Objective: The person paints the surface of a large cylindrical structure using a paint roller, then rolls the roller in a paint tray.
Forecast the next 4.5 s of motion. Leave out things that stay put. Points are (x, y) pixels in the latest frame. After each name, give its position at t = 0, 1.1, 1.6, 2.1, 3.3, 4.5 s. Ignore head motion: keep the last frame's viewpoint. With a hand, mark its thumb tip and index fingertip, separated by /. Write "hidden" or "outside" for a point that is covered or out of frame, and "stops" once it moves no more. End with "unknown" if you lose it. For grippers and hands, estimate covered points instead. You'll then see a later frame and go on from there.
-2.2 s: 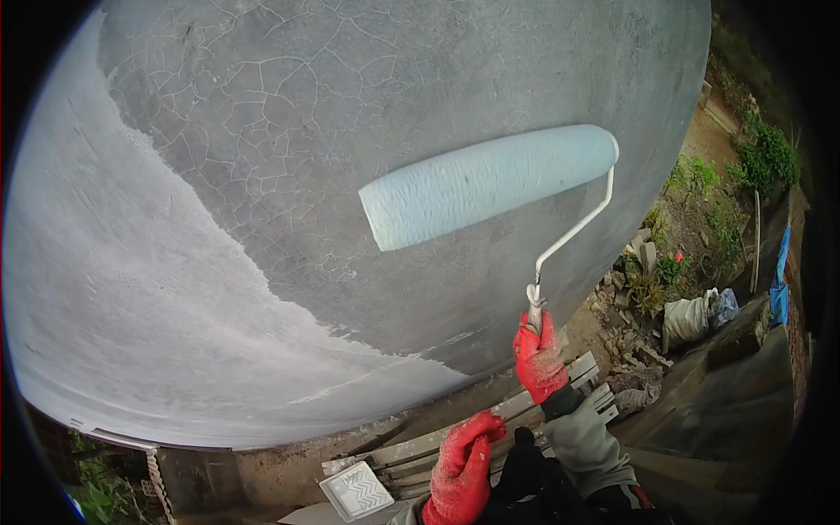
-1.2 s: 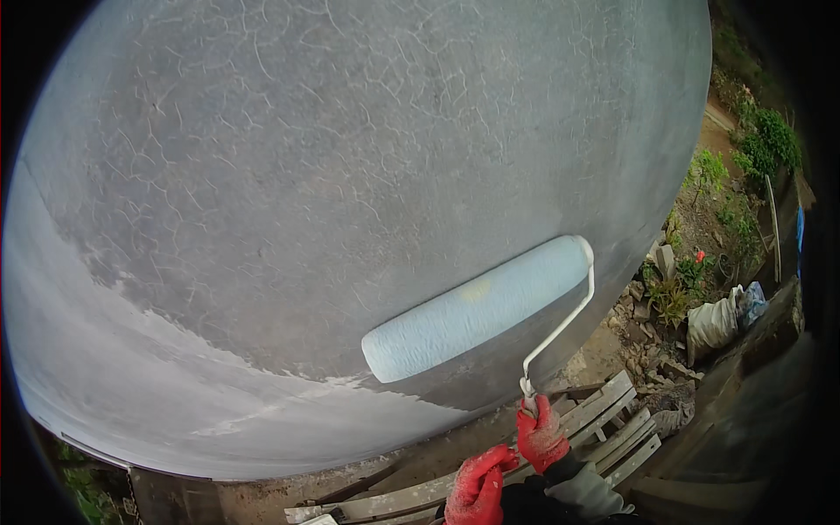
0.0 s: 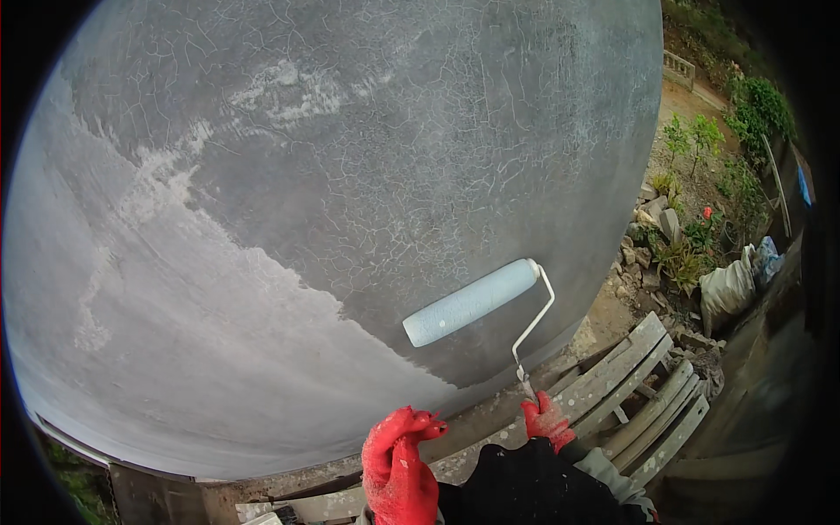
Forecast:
light blue paint roller: (472, 302) (484, 346) (484, 332) (495, 367) (502, 373) (510, 374)
left hand: (405, 447)/(400, 409) (330, 465)/(325, 425) (321, 469)/(315, 425) (303, 464)/(304, 428) (301, 450)/(294, 422) (317, 446)/(300, 429)
right hand: (523, 401)/(533, 398) (536, 415)/(539, 420) (549, 407)/(548, 412) (513, 398)/(512, 393) (506, 399)/(509, 395) (512, 394)/(512, 393)

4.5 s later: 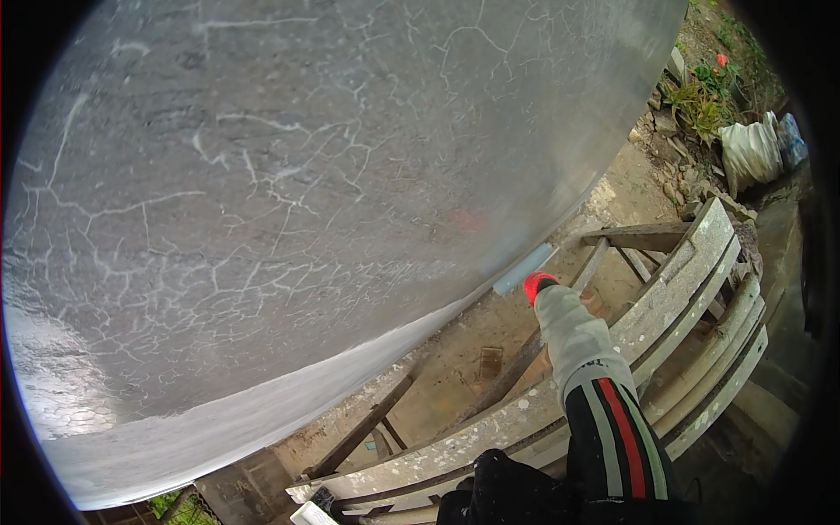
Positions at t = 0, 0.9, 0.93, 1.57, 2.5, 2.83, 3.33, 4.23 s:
light blue paint roller: (524, 268) (513, 269) (506, 269) hidden hidden hidden hidden hidden
left hand: outside (315, 511)/(311, 482) (327, 508)/(322, 481) unknown

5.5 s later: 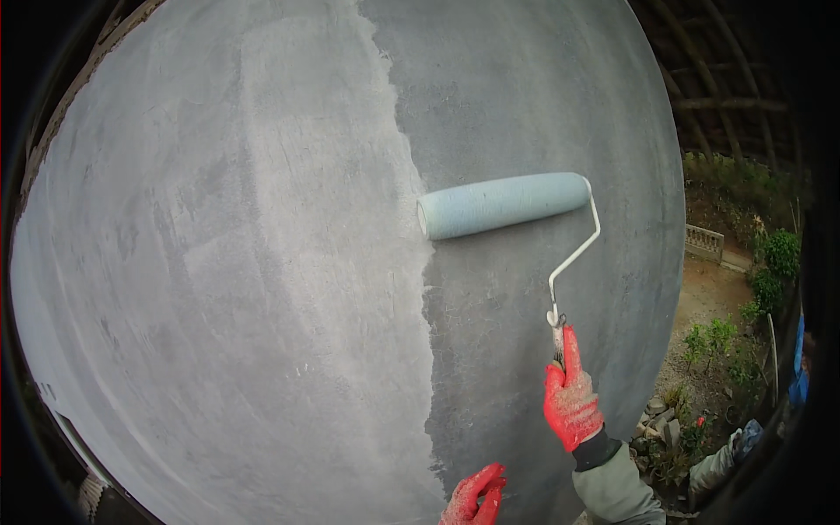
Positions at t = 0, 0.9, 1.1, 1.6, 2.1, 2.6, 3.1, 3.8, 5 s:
light blue paint roller: (505, 205) (506, 321) (503, 202) (504, 436) (503, 431) (529, 360) (502, 502) (502, 480) (505, 516)
left hand: (492, 493)/(488, 469) (477, 521)/(478, 498) (480, 523)/(482, 499) outside/(495, 509) outside outside outside outside outside
right hand: (551, 366)/(568, 323) (523, 442)/(522, 449) (533, 369)/(530, 381) (520, 512)/(527, 513) (518, 500)/(524, 498) (532, 475)/(530, 476) outside outside outside

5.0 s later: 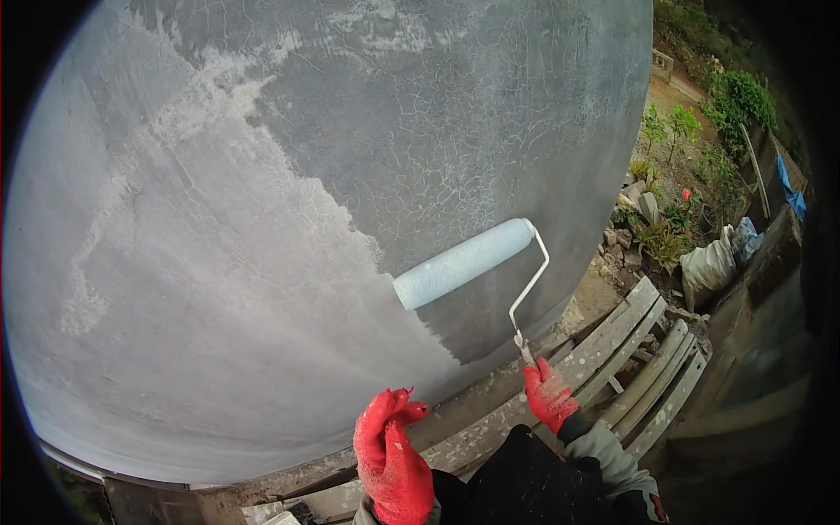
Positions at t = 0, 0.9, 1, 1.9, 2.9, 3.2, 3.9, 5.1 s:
light blue paint roller: (465, 264) (471, 332) (468, 321) (476, 333) (481, 340) (488, 351) (485, 350) (491, 360)
left hand: (393, 430)/(379, 396) (329, 438)/(328, 403) (328, 441)/(325, 407) (338, 435)/(333, 398) (308, 448)/(303, 415) (287, 464)/(280, 439) (284, 461)/(283, 441) (307, 492)/(302, 482)
right hand: (527, 368)/(532, 363) (526, 392)/(529, 398) (531, 391)/(532, 399) (526, 387)/(529, 392) (510, 380)/(508, 376) (501, 379)/(500, 373) (498, 377)/(499, 373) (492, 381)/(494, 379)

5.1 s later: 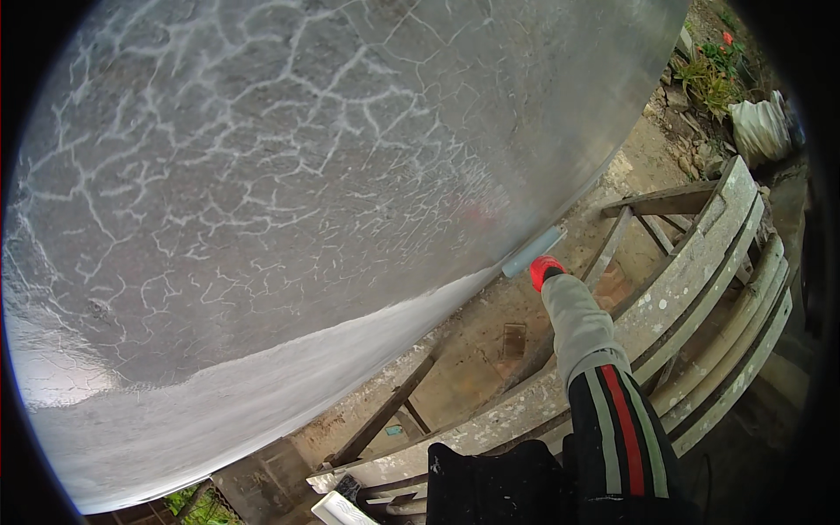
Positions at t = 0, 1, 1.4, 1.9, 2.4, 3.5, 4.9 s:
left hand: outside outside/(308, 520) outside/(360, 494) unknown
right hand: (537, 281)/(539, 276) (532, 273)/(528, 268) (564, 311)/(559, 303) unknown

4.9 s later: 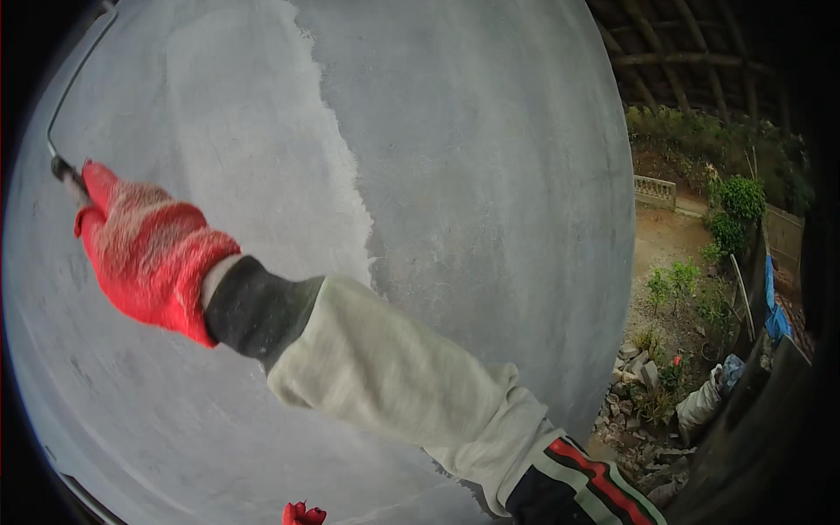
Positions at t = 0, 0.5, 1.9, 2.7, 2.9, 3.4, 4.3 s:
light blue paint roller: hidden (188, 518) outside outside outside outside outside
left hand: outside/(293, 508) outside outside outside outside outside outside
right hand: (97, 275)/(104, 218) outside outside outside outside outside outside

